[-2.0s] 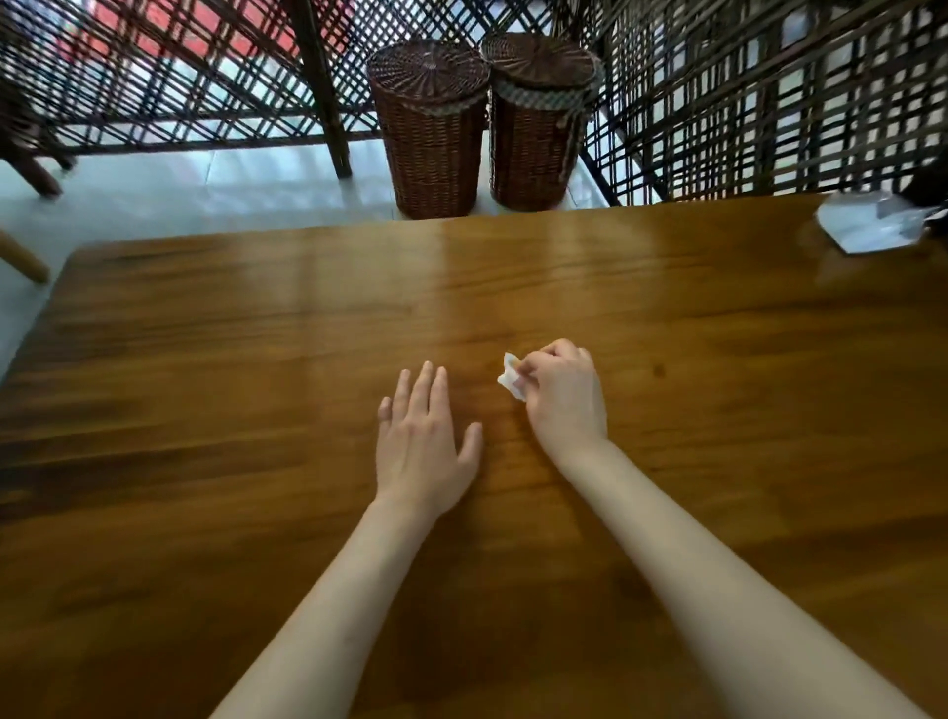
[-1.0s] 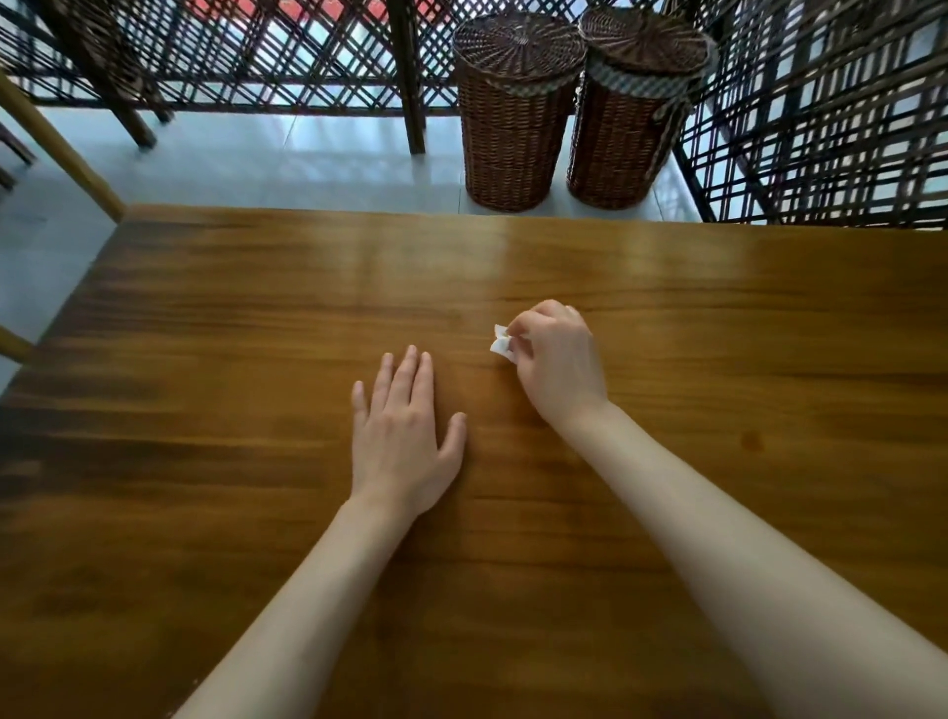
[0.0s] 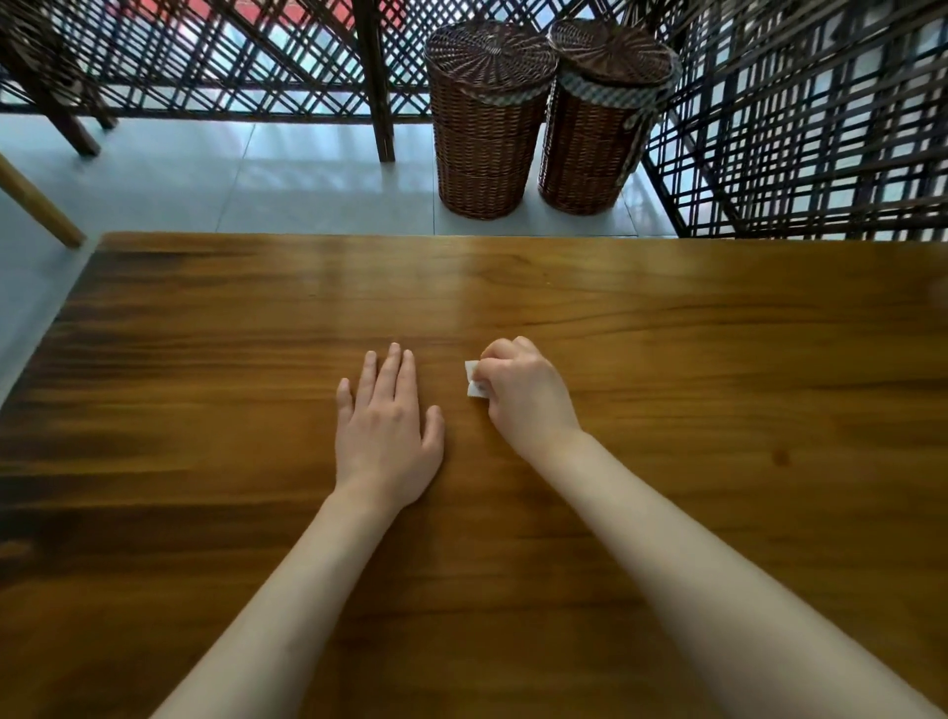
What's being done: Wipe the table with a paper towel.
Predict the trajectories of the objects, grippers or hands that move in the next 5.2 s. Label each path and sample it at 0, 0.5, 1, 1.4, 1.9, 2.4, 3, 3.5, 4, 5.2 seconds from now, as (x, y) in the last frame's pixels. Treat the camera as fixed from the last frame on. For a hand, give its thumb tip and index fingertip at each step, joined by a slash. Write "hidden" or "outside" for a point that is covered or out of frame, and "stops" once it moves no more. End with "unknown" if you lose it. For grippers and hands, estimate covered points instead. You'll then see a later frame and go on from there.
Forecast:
crumpled white paper towel: (476, 379) (705, 414) (772, 430) (769, 444) (772, 496) (857, 352) (818, 316) (806, 346) (861, 410) hidden
left hand: (436, 396)/(407, 340) (652, 509)/(611, 428) (765, 539)/(696, 460) (748, 531)/(693, 458) (744, 540)/(695, 467) (837, 409)/(792, 343) (837, 391)/(769, 322) (848, 410)/(780, 341) outside/(840, 430) unknown
right hand: (490, 371)/(476, 374) (723, 419)/(708, 411) (780, 430)/(777, 416) (775, 440)/(767, 429) (790, 480)/(769, 485) (882, 347)/(863, 339) (835, 305)/(818, 305) (821, 337)/(800, 337) (887, 400)/(861, 400) unknown

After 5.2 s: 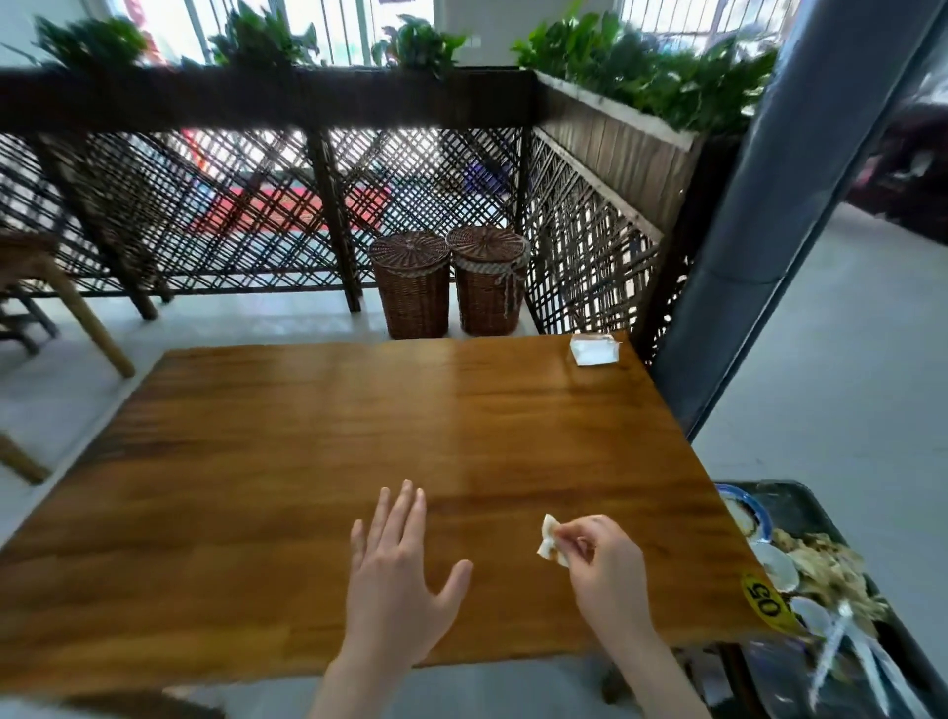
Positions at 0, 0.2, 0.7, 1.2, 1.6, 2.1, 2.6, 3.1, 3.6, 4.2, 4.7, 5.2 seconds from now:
crumpled white paper towel: (551, 540) (592, 573) (546, 553) (466, 465) (459, 469) (475, 511) (508, 526) (574, 580) (644, 677) outside outside (947, 590)
left hand: (474, 545)/(419, 471) (501, 575)/(436, 499) (495, 562)/(444, 505) (468, 521)/(435, 480) (462, 520)/(430, 481) (462, 521)/(430, 483) (477, 548)/(436, 501) (548, 623)/(478, 552) outside/(427, 643) outside/(445, 700) outside/(599, 636) (854, 621)/(770, 545)
right hand: (552, 538)/(551, 534) (587, 565)/(586, 560) (547, 550)/(541, 543) (473, 457)/(469, 457) (469, 460)/(460, 462) (485, 514)/(477, 512) (521, 521)/(509, 517) (566, 560)/(559, 553) (628, 651)/(615, 634) outside (803, 718)/(795, 717) (910, 585)/(907, 591)

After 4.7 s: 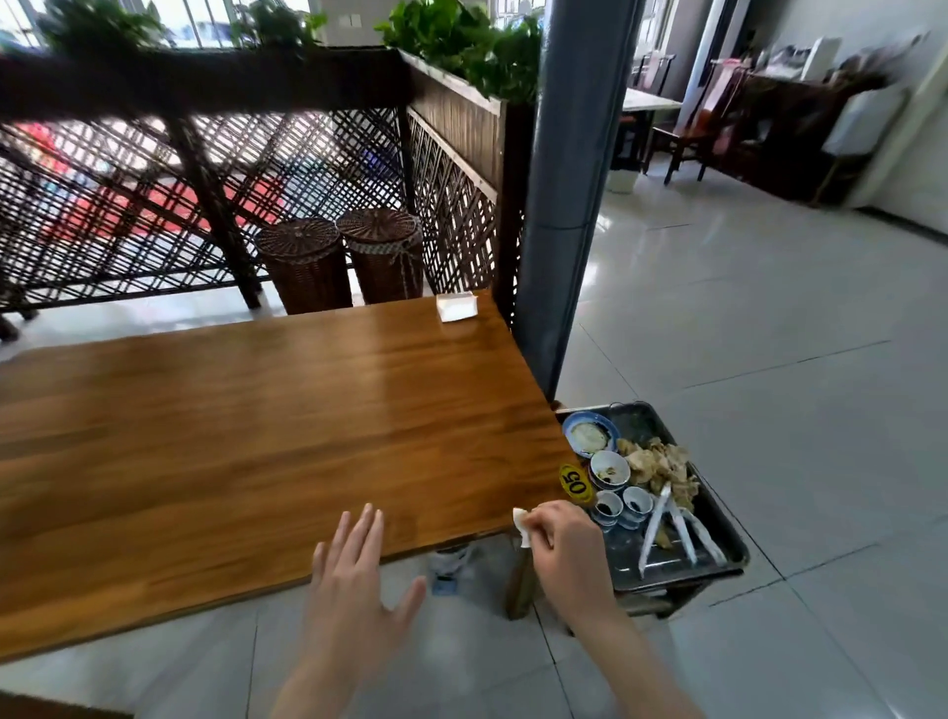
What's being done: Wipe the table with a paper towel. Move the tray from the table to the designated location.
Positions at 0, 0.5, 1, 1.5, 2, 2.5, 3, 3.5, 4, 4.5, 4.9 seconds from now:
crumpled white paper towel: (521, 525) (625, 437) (639, 398) (654, 375) (670, 400) (664, 447) (668, 470) stops
left hand: (426, 561)/(374, 493) (586, 458)/(533, 417) (607, 414)/(560, 383) (622, 377)/(582, 350) (655, 393)/(612, 375) (658, 446)/(617, 430) (653, 448)/(614, 431) (614, 401)/(583, 378) (511, 372)/(483, 352) (461, 335)/(443, 315) (455, 319)/(442, 300)
right hand: (525, 521)/(523, 523) (637, 431)/(634, 435) (647, 389)/(640, 390) (662, 362)/(653, 362) (680, 388)/(675, 391) (668, 438)/(661, 437) (663, 450)/(650, 435) (630, 416)/(618, 386) (541, 379)/(537, 349) (490, 361)/(494, 334) (487, 356)/(491, 330)

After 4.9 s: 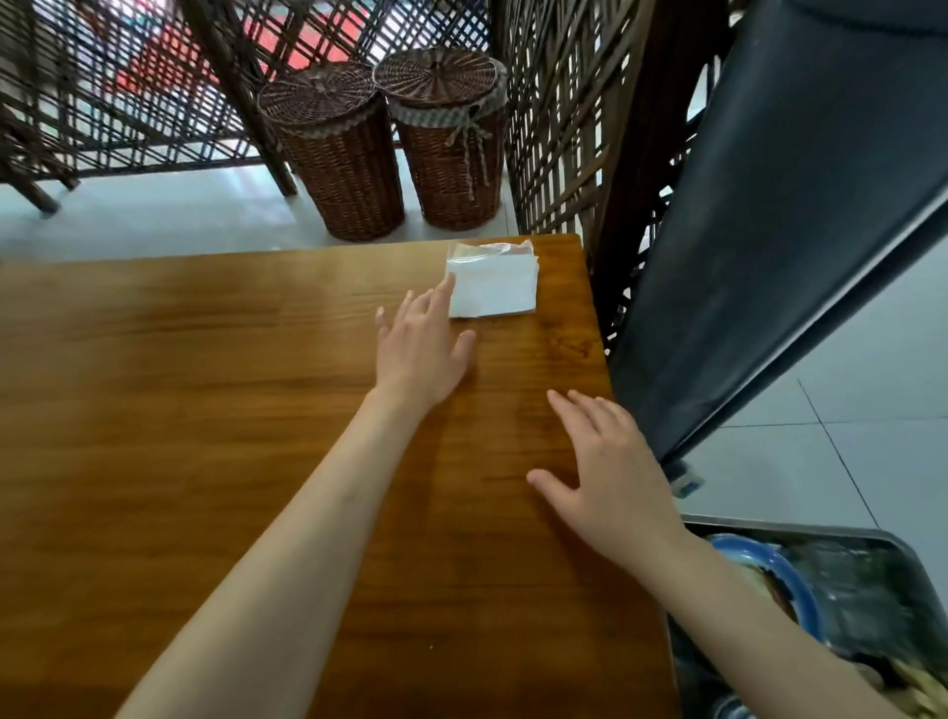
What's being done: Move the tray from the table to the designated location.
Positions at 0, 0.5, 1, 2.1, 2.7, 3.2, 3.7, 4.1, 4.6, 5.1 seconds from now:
plastic pack of white tissues: (492, 280) (485, 287) (526, 348) (800, 603) (764, 606) (772, 613) stops
left hand: (469, 324)/(446, 268) (456, 313)/(454, 313) (484, 380)/(481, 375) (766, 631)/(760, 618) (727, 630)/(727, 599) (735, 658)/(723, 621) outside outside outside outside
right hand: (520, 463)/(549, 380) (531, 464)/(562, 385) (585, 528)/(623, 442) outside outside/(905, 691) outside/(867, 664) outside/(875, 716) outside/(839, 715) (854, 685)/(783, 625) (783, 611)/(720, 548)

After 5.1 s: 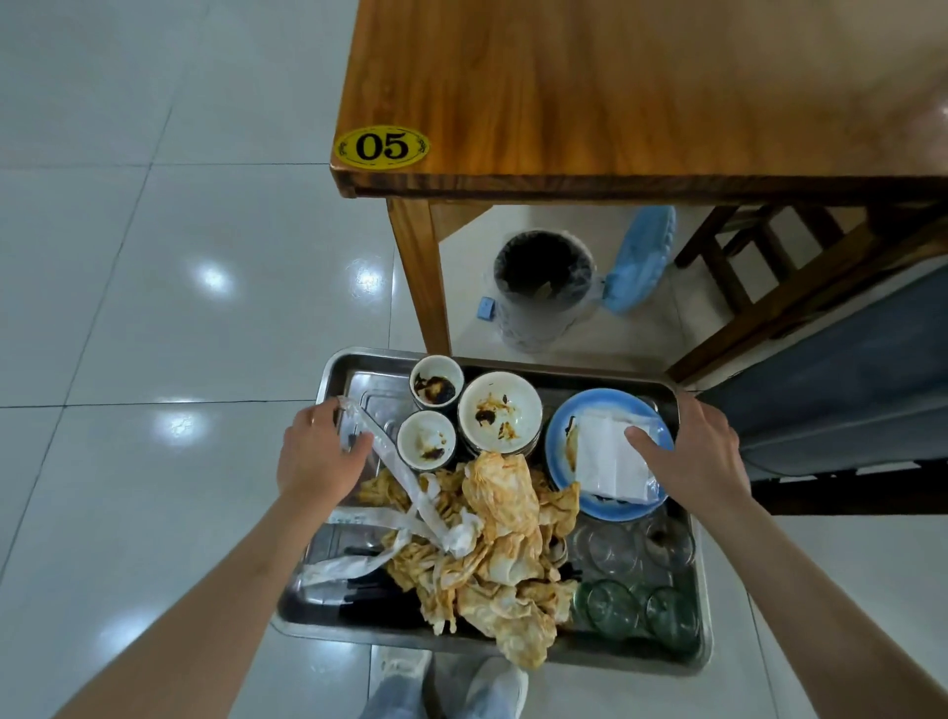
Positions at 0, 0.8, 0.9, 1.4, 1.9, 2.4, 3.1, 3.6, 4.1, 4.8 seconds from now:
left hand: (367, 431)/(337, 400) (354, 440)/(317, 437) (354, 441)/(316, 438) (354, 444)/(314, 436) (355, 444)/(316, 438) (349, 444)/(313, 435) (350, 440)/(312, 447) (350, 441)/(313, 448) (354, 431)/(314, 427) (443, 316)/(436, 306)
right hand: (630, 426)/(678, 387) (680, 448)/(700, 442) (673, 453)/(691, 452) (664, 458)/(680, 454) (658, 460)/(673, 460) (659, 457)/(678, 463) (643, 463)/(683, 479) (648, 468)/(680, 475) (647, 466)/(687, 471) (609, 447)/(676, 448)

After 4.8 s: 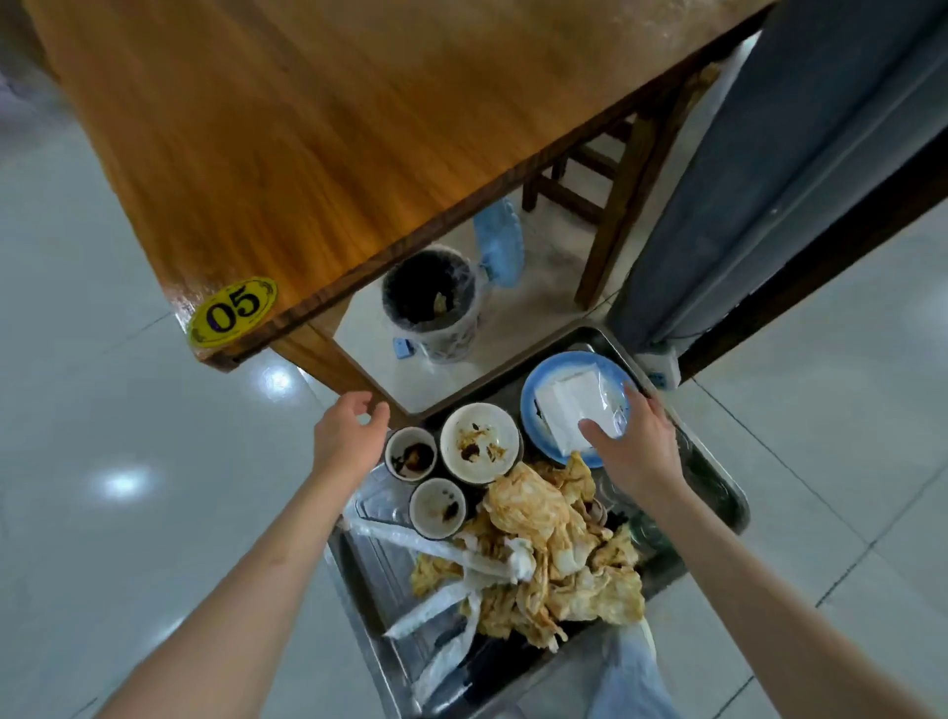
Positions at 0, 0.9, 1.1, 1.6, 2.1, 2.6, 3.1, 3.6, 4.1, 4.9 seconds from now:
metal tray of dirty dishes: (526, 526) (526, 526) (526, 526) (526, 526) (526, 526) (526, 526) (526, 526) (526, 526) (526, 526) (513, 496)
left hand: (381, 397)/(368, 391) (470, 369)/(464, 354) (474, 371)/(467, 355) (473, 378)/(467, 376) (474, 381)/(468, 375) (481, 376)/(474, 380) (481, 375)/(475, 378) (485, 372)/(475, 385) (489, 368)/(472, 382) (494, 367)/(467, 381)
right hand: (581, 413)/(627, 378) (618, 496)/(660, 490) (633, 528)/(671, 532) (618, 580)/(661, 604) (620, 605)/(614, 602) (636, 613)/(605, 605) (633, 589)/(610, 591) (631, 586)/(604, 593) (642, 595)/(602, 611) (643, 593)/(604, 609)

